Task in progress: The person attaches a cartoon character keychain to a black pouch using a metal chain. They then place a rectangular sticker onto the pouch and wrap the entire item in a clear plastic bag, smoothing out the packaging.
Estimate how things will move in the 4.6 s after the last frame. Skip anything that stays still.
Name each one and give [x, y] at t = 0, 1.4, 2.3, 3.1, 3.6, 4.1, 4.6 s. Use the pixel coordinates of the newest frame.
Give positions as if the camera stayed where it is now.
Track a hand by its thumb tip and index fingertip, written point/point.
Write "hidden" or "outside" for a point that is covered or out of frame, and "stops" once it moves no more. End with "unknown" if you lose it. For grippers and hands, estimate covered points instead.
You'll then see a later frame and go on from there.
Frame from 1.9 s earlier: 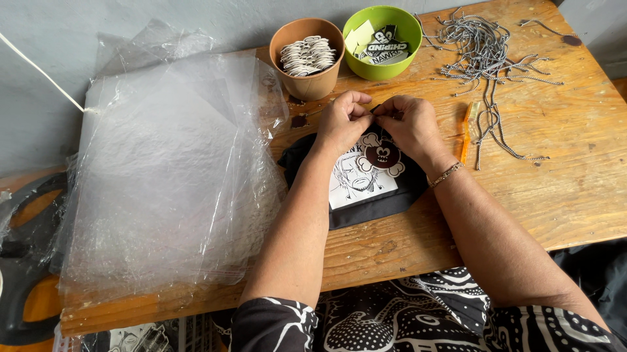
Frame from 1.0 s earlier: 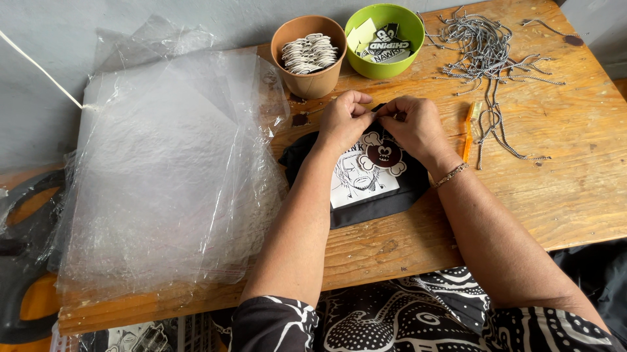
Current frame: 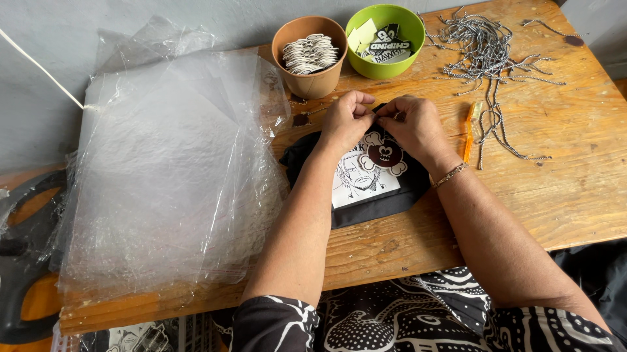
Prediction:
cartoon skull-and-crossbones keychain: [384, 154] [395, 147] [399, 148] [395, 147] [395, 146] [386, 146] [387, 145]
left hand: [372, 118]/[375, 103] [398, 123]/[405, 117] [402, 132]/[402, 127] [389, 122]/[398, 118] [388, 112]/[392, 108] [380, 103]/[385, 95] [383, 111]/[396, 103]
right hand: [381, 121]/[378, 114] [436, 75]/[401, 70] [410, 69]/[430, 54] [402, 106]/[397, 110] [398, 114]/[393, 109] [390, 122]/[386, 126] [391, 116]/[395, 120]

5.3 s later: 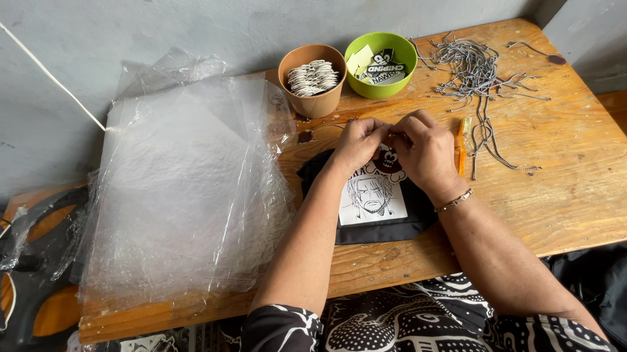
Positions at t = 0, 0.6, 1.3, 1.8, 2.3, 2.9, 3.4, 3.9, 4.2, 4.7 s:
left hand: [390, 129]/[394, 132] [383, 123]/[386, 129] [387, 125]/[386, 128] [394, 130]/[391, 132] [395, 130]/[393, 130] [391, 134]/[394, 134] [393, 137]/[395, 135] [397, 141]/[394, 136] stops

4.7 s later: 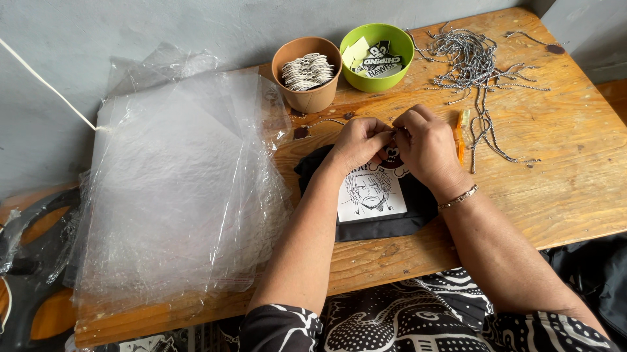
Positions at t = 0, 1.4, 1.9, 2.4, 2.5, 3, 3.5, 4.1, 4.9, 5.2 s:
left hand: [395, 136]/[394, 137] [392, 129]/[396, 135] [391, 129]/[396, 136] [390, 125]/[390, 132] [386, 124]/[386, 130] [380, 118]/[382, 123] [390, 130]/[389, 127] [384, 130]/[385, 131] [383, 135]/[382, 141] [382, 136]/[382, 142]
right hand: [399, 131]/[397, 125] [392, 134]/[388, 131] [392, 133]/[389, 132] [389, 138]/[389, 138] [388, 144]/[389, 142] [389, 158]/[393, 155] [395, 136]/[394, 126] [392, 135]/[392, 133] stops

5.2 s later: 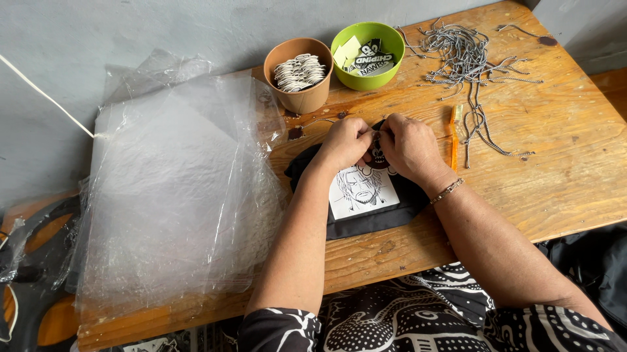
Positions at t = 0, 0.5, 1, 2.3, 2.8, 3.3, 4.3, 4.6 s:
black pouch with printed portrait patch: [361, 187] [362, 186] [361, 185] [362, 178] [361, 169] stops
cartoon skull-and-crossbones keychain: [378, 154] [386, 155] [383, 148] [385, 140] stops
left hand: [375, 133]/[375, 139] [385, 143]/[378, 148] [374, 135]/[370, 137] [356, 144]/[343, 126] [344, 141]/[342, 128] [368, 155]/[352, 129] [366, 161]/[357, 131] [360, 150]/[352, 125]
right hand: [383, 133]/[386, 132] [390, 135]/[383, 130] [392, 124]/[385, 124] [374, 138]/[381, 122] [311, 233]/[321, 202] [356, 245]/[362, 188] [357, 239]/[354, 201] [367, 181]/[363, 176]

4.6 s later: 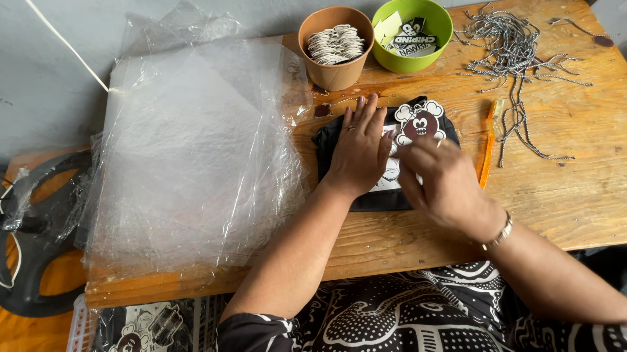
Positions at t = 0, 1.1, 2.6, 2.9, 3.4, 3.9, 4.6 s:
black pouch with printed portrait patch: [390, 158] [392, 162] [389, 172] stops
cartoon skull-and-crossbones keychain: [420, 125] [420, 125] [406, 138] [407, 140] [432, 120] stops
left hand: [394, 135]/[386, 108] [395, 149]/[384, 121] [360, 130]/[346, 129] [356, 127]/[349, 132] [361, 123]/[350, 130] [359, 130]/[354, 104] [385, 139]/[372, 115]
right hand: [400, 169]/[396, 162] [373, 116]/[375, 103] [395, 130]/[399, 118] [395, 131]/[399, 115] [377, 127]/[378, 118] [379, 124]/[382, 120] [380, 118]/[376, 112]

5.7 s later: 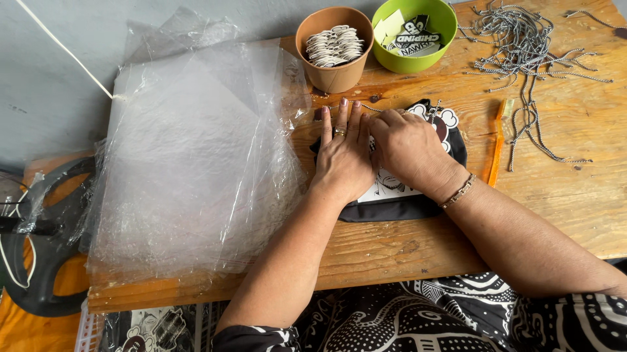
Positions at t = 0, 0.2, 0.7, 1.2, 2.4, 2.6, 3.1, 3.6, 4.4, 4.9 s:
rectangular black-and-white CHIPIND sticker: [417, 38] [417, 38] [417, 38] [417, 38] hidden hidden [417, 19] [376, 128] [394, 120] [392, 116]
left hand: [379, 148]/[365, 118] [375, 148]/[364, 117] [370, 151]/[362, 116] [374, 146]/[370, 120] [371, 154]/[379, 118] [372, 154]/[380, 118] [381, 145]/[385, 119] [367, 102]/[393, 139] [381, 133]/[378, 150] [370, 129]/[371, 131]
right hand: [374, 129]/[371, 128] [366, 137]/[366, 134] [374, 140]/[377, 140] [380, 127]/[377, 132] [388, 50]/[413, 39] [396, 42]/[407, 48] outside [381, 132]/[380, 133] [409, 118]/[415, 127] [415, 113]/[415, 129]

